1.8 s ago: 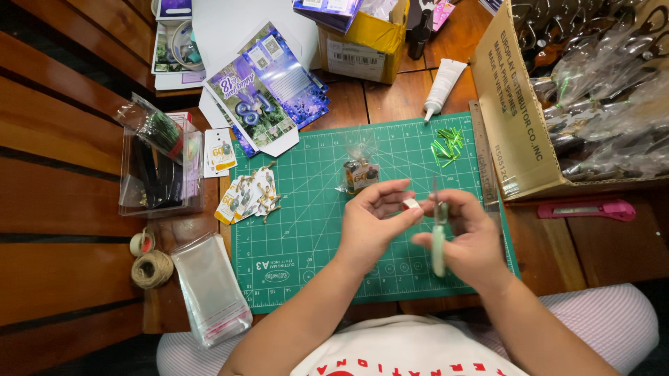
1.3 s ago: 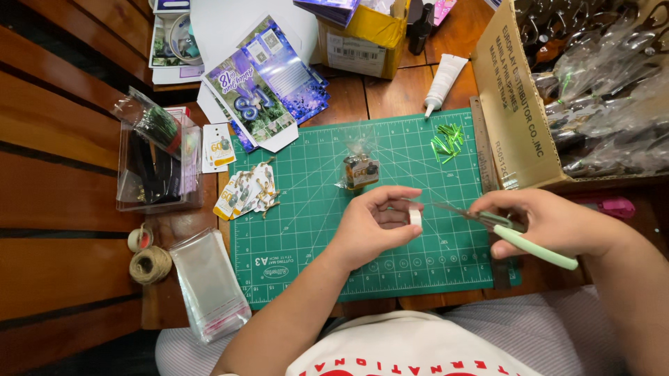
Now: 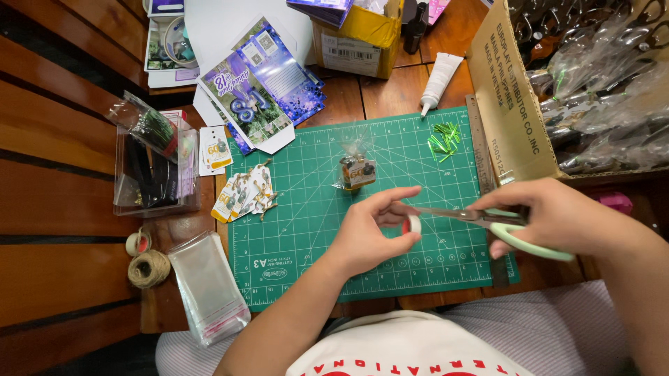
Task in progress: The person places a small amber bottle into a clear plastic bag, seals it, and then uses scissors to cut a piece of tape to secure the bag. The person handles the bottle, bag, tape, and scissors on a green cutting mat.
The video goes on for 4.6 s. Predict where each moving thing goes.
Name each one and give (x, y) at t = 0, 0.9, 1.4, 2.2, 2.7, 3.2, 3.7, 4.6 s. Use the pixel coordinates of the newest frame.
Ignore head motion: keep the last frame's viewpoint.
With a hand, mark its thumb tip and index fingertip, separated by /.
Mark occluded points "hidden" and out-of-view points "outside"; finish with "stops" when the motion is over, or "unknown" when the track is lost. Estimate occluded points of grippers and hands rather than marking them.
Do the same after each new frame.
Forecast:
small amber bottle in clear bag with tag: (356, 170) (356, 170) (356, 170) (357, 169) (347, 181) (347, 183) (349, 182) (357, 183)
small roll of clear tape: (412, 226) hidden hidden (398, 203) stops
scissors with pale green handles: (487, 221) (504, 232) stops
left hand: (417, 235)/(421, 191) (433, 235)/(428, 180) (440, 238)/(433, 186) (358, 194)/(352, 157) (374, 210)/(363, 169) (376, 208)/(363, 173) (375, 203)/(361, 172) (381, 203)/(363, 166)
right hand: (490, 260)/(470, 213) (468, 210)/(456, 202) (442, 191)/(431, 188) (431, 187)/(432, 173) (392, 189)/(399, 148) (393, 186)/(402, 147) (394, 177)/(404, 149) (396, 180)/(410, 141)

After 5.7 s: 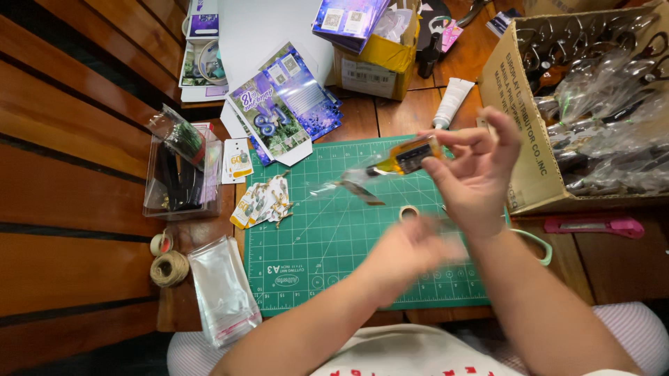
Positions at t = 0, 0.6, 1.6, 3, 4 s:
small amber bottle in clear bag with tag: (402, 160) (410, 180) (410, 163) (414, 167) (415, 168)
left hand: (460, 250)/(449, 230) (407, 165)/(407, 179) (426, 167)/(419, 158) (430, 178)/(424, 152) (420, 182)/(422, 153)
right hand: (428, 159)/(500, 112) (424, 185)/(463, 103) (450, 154)/(446, 149) (439, 161)/(439, 154) (448, 145)/(464, 129)

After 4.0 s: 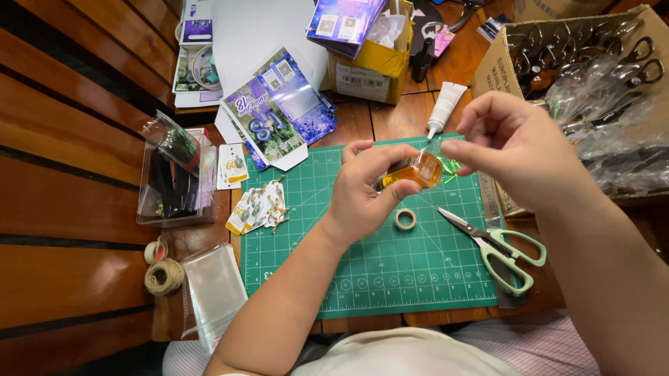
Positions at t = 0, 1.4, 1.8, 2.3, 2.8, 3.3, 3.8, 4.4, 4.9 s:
small amber bottle in clear bag with tag: (412, 172) (358, 159) (363, 177) (381, 175) (374, 179) stops
left hand: (417, 186)/(418, 157) (337, 166)/(336, 140) (373, 194)/(355, 167) (390, 209)/(367, 151) (379, 199)/(371, 172) (371, 202)/(355, 160) (421, 229)/(408, 218) (417, 227)/(410, 215) (417, 228)/(407, 222)
right hand: (444, 149)/(459, 134) (465, 165)/(439, 169) (434, 135)/(420, 120) (392, 151)/(393, 157) (409, 172)/(410, 136) (404, 234)/(407, 207) (407, 217)/(426, 192) (423, 208)/(414, 189) (414, 206)/(411, 201)

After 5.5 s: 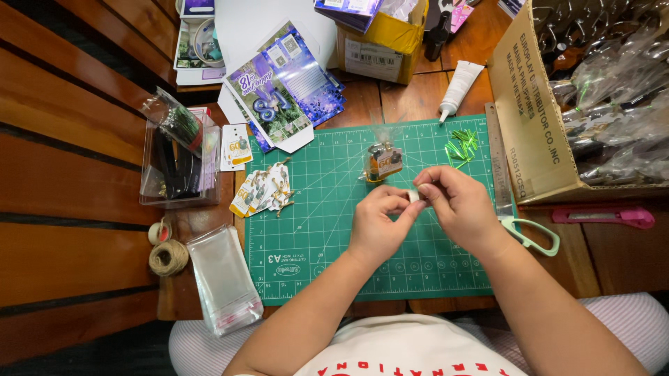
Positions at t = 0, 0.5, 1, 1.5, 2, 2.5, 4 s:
small roll of clear tape: (413, 196) (413, 201) (413, 201) (412, 204) (412, 213) (409, 218) (337, 226)
scissors with pale green handles: (508, 227) (508, 227) (508, 227) (499, 229) (510, 234) (481, 225) (490, 222)
left hand: (420, 204)/(413, 208) (424, 204)/(410, 183) (424, 203)/(415, 182) (424, 216)/(415, 182) (423, 231)/(419, 193) (419, 240)/(420, 197) (346, 239)/(340, 200)
right hand: (424, 182)/(422, 187) (426, 179)/(422, 183) (445, 188)/(448, 154) (522, 264)/(505, 221) (513, 274)/(487, 226) (497, 269)/(463, 218) (502, 251)/(497, 216)

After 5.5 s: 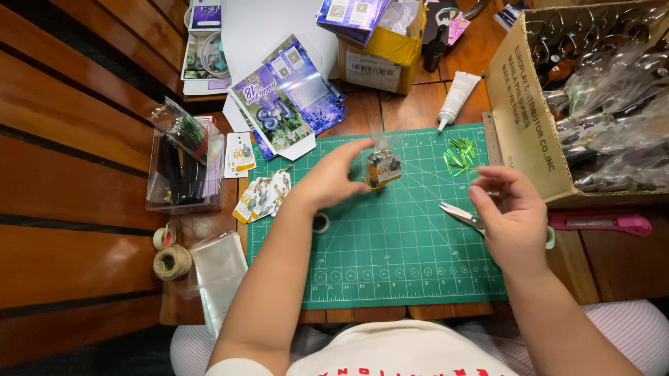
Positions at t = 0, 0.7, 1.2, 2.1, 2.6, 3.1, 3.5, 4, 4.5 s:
small amber bottle in clear bag with tag: (383, 168) (383, 153) (388, 162) (383, 165) (378, 166) (375, 161) (375, 163) (380, 164) (383, 167)
left hand: (368, 192)/(373, 141) (413, 157)/(395, 142) (406, 148)/(395, 156) (423, 162)/(407, 161) (418, 164)/(400, 156) (419, 161)/(399, 152) (423, 164)/(402, 155) (423, 167)/(405, 156) (407, 175)/(396, 163)
right hand: (470, 189)/(479, 170) (443, 188)/(474, 155) (426, 174)/(463, 132) (431, 170)/(476, 123) (426, 169)/(457, 136) (442, 170)/(444, 171) (433, 169)/(439, 171) (433, 167)/(443, 172) (425, 175)/(438, 176)

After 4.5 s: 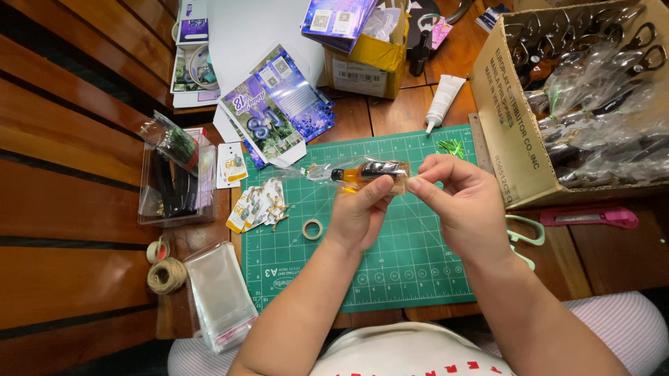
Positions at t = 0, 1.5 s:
right hand: (412, 179)/(425, 179) (406, 179)/(426, 165)

